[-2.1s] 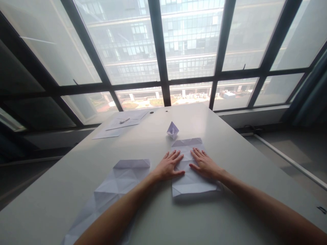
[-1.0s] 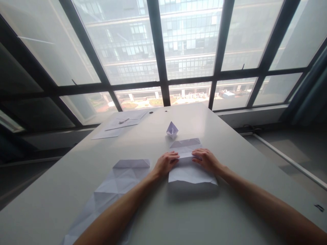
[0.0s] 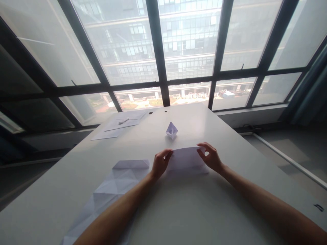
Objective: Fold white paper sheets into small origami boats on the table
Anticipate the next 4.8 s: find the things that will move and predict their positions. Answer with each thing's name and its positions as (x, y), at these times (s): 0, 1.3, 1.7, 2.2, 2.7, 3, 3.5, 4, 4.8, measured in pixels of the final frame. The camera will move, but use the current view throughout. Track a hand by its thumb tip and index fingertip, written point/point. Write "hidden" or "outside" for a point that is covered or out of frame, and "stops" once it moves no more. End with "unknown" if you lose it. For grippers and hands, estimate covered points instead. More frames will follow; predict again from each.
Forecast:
creased white paper sheet: (186, 160) (191, 165) (188, 162) (187, 156) (187, 157) (187, 159) stops
left hand: (173, 152)/(173, 153) (182, 170)/(187, 163) (178, 162)/(182, 156) (175, 155)/(179, 153) (178, 162)/(182, 160) (180, 166)/(183, 158) (183, 170)/(186, 157) stops
right hand: (199, 150)/(197, 146) (200, 150)/(197, 149) (197, 154)/(195, 141) (198, 150)/(198, 139) (199, 153)/(194, 148) (200, 154)/(195, 151) (188, 167)/(186, 153) (189, 165)/(189, 151) (195, 156)/(195, 147)

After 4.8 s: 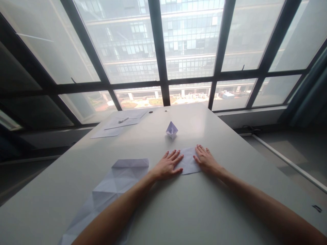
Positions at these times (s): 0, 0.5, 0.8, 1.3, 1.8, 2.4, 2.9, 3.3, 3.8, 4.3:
right hand: (194, 156)/(194, 147) (188, 165)/(185, 153) (188, 165)/(187, 152) (189, 162)/(191, 149) (189, 165)/(185, 154) (189, 163)/(187, 152) (196, 154)/(198, 145) (198, 155)/(195, 143) (200, 153)/(195, 142) (199, 150)/(199, 142)

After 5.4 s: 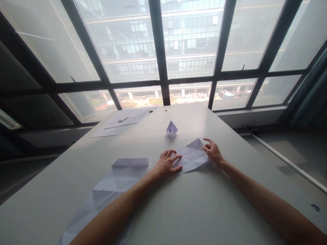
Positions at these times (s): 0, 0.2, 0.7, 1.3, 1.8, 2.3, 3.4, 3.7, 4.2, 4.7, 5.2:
creased white paper sheet: (191, 157) (191, 155) (182, 161) (184, 166) stops
left hand: (182, 168)/(182, 157) (181, 162)/(183, 158) (169, 148)/(169, 143) (183, 175)/(186, 157) unknown
right hand: (202, 146)/(203, 139) (208, 140)/(203, 138) (189, 161)/(184, 162) (190, 161)/(185, 155) (188, 165)/(184, 152) (192, 174)/(185, 153) (191, 170)/(184, 155) unknown

